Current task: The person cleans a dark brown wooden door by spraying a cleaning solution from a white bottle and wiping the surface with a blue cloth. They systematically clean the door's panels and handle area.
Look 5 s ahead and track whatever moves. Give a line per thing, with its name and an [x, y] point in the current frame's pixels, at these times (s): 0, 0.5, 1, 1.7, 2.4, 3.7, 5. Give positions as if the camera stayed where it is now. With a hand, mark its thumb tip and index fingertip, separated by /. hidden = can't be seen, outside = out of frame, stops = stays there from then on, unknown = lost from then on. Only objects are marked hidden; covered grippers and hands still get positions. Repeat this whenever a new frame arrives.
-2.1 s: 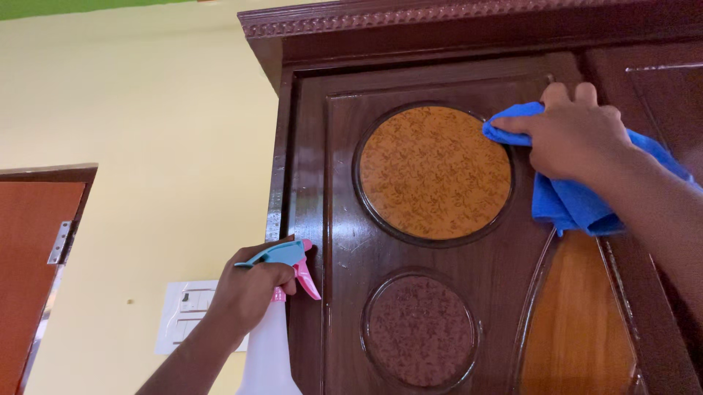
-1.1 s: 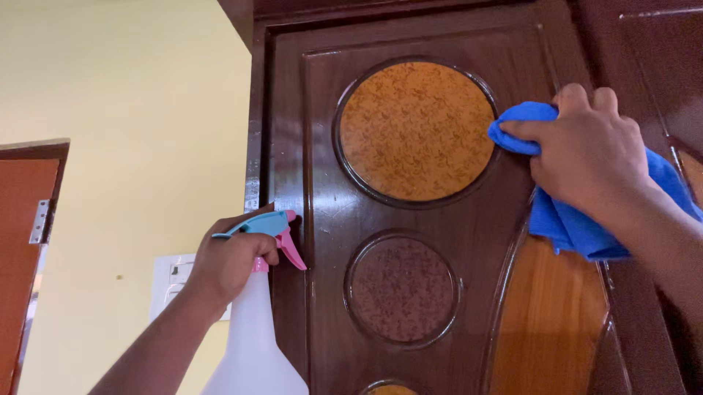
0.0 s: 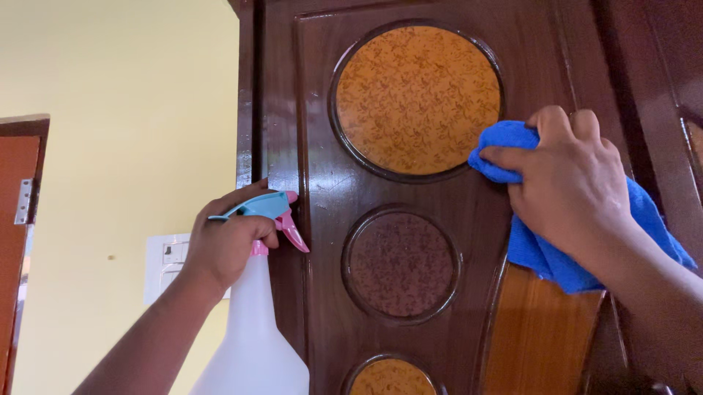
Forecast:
blue cloth: [560, 219] [535, 241] [481, 235] [446, 200] [472, 205] [406, 145] [457, 96]
left hand: [268, 235]/[283, 203] [269, 237]/[281, 224] [271, 238]/[281, 201] [275, 239]/[288, 219] [276, 243]/[289, 223] [279, 247]/[290, 217] [284, 247]/[284, 238]
right hand: [513, 181]/[486, 158] [480, 202]/[452, 178] [438, 209]/[403, 181] [397, 191]/[368, 168] [423, 198]/[382, 176] [347, 135]/[336, 96] [419, 68]/[420, 25]

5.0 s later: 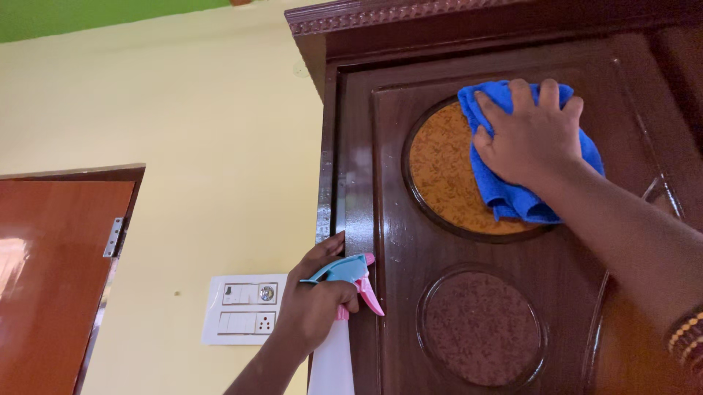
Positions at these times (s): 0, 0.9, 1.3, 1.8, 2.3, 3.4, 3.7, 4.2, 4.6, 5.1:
blue cloth: [522, 159] [633, 150] [631, 148] [585, 138] [507, 133] [450, 172] [476, 176] [536, 181] [578, 190] [645, 213]
left hand: [353, 300]/[353, 291] [349, 300]/[351, 290] [350, 303]/[355, 297] [348, 300]/[359, 278] [353, 300]/[359, 301] [349, 303]/[358, 271] [354, 308]/[355, 307] [351, 304]/[357, 295] [349, 309]/[363, 285] [348, 306]/[363, 268]
right hand: [483, 134]/[483, 97] [602, 103]/[630, 63] [598, 104]/[616, 68] [543, 100]/[549, 69] [451, 118]/[447, 88] [387, 186]/[373, 153] [412, 174]/[406, 139] [469, 165]/[469, 127] [514, 163]/[524, 126] [585, 180]/[602, 139]

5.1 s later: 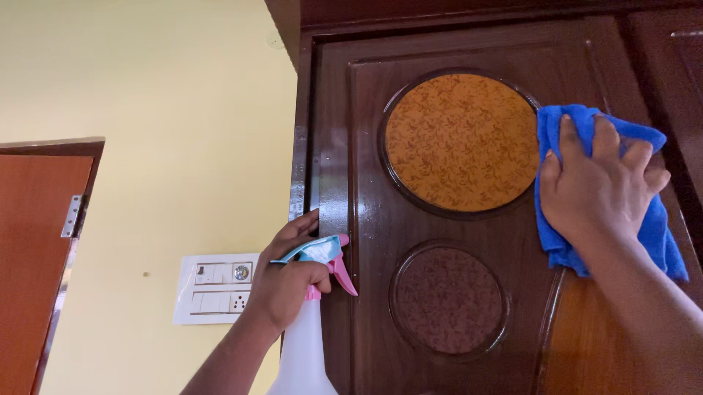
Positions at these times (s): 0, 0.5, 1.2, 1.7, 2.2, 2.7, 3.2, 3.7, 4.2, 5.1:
white spray bottle with blue and pink trigger: [302, 348] [302, 349] [303, 353] [271, 389] outside outside outside outside outside outside
blue cloth: [604, 192] [580, 207] [491, 236] [455, 283] [511, 303] [585, 336] [544, 393] [523, 383] [510, 325] [533, 342]
left hand: [322, 282]/[338, 245] [323, 282]/[336, 267] [325, 280]/[342, 251] [300, 317]/[322, 271] [337, 358]/[356, 331] [393, 390]/[415, 373] [424, 364]/[439, 311] [416, 373]/[429, 320] [399, 382]/[413, 322] outside/[410, 340]
right hand: [553, 160]/[571, 121] [507, 185]/[507, 148] [421, 241]/[410, 201] [389, 306]/[361, 264] [452, 286]/[437, 237] [530, 302]/[528, 255] outside/[479, 345] [468, 389]/[440, 333] [445, 308]/[426, 253] [478, 294]/[476, 248]

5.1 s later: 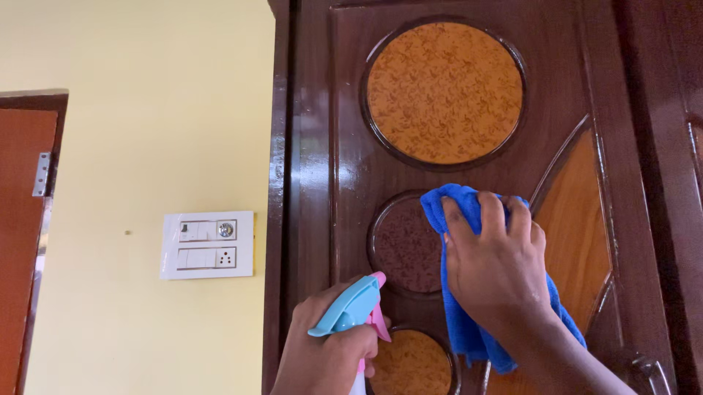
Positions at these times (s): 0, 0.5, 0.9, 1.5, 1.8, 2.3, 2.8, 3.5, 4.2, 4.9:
white spray bottle with blue and pink trigger: [358, 385] outside outside outside outside outside outside outside outside outside
blue cloth: [492, 280] [509, 305] [525, 330] [533, 372] [514, 378] [453, 332] [441, 263] [461, 253] [410, 262] [403, 323]
left hand: [368, 338]/[383, 281] [364, 344]/[383, 286] [355, 344]/[371, 289] [350, 357]/[367, 307] [335, 366]/[354, 308] [315, 374]/[339, 312] [295, 380]/[315, 357] [300, 375]/[318, 343] [280, 378]/[298, 298] [276, 383]/[308, 317]
right hand: [446, 240]/[447, 198] [484, 268]/[469, 223] [497, 290]/[476, 245] [488, 332]/[459, 288] [458, 348]/[429, 302] [412, 308]/[381, 279] [416, 228]/[415, 198] [434, 214]/[442, 180] [356, 254]/[346, 224] [364, 338]/[336, 307]

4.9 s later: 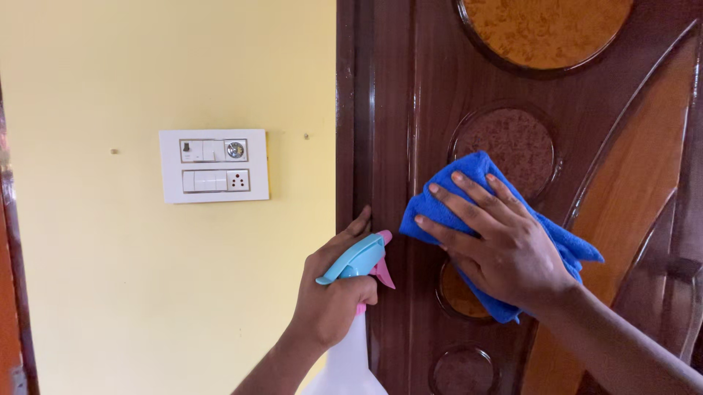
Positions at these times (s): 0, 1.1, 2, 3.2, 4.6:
white spray bottle with blue and pink trigger: [348, 350] [351, 351] outside outside outside
blue cloth: [494, 236] [557, 234] [545, 348] [505, 347] [546, 367]
left hand: [366, 294]/[383, 234] [366, 299]/[374, 242] [395, 326]/[412, 290] [431, 359]/[433, 291] [410, 383]/[412, 320]
right hand: [444, 252]/[418, 223] [541, 203]/[550, 167] [522, 325]/[524, 289] [463, 338]/[447, 297] [535, 348]/[529, 290]

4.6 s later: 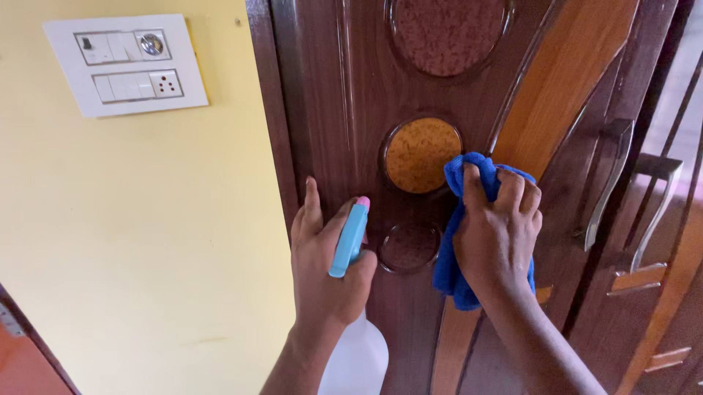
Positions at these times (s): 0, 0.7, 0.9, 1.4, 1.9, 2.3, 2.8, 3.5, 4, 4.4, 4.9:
white spray bottle with blue and pink trigger: [354, 327] [326, 324] [324, 325] [325, 325] [330, 322] [330, 326] [331, 347] [363, 392] [387, 394] [381, 388] [369, 394]
blue cloth: [481, 230] [439, 235] [434, 203] [454, 174] [437, 183] [416, 215] [408, 268] [436, 309] [437, 314] [426, 298] [434, 270]
left hand: [357, 255]/[357, 201] [328, 259]/[337, 210] [328, 259]/[338, 213] [328, 260]/[336, 214] [329, 262]/[335, 214] [333, 266]/[338, 216] [331, 279]/[334, 228] [368, 319]/[374, 264] [393, 318]/[396, 265] [380, 317]/[376, 261] [363, 326]/[355, 267]
right hand: [474, 216]/[472, 164] [416, 221]/[391, 190] [408, 190]/[383, 164] [427, 150]/[437, 114] [396, 164]/[402, 128] [377, 212]/[367, 179] [379, 269]/[365, 235] [416, 299]/[423, 268] [406, 310]/[406, 277] [396, 293]/[388, 264] [414, 256]/[401, 230]

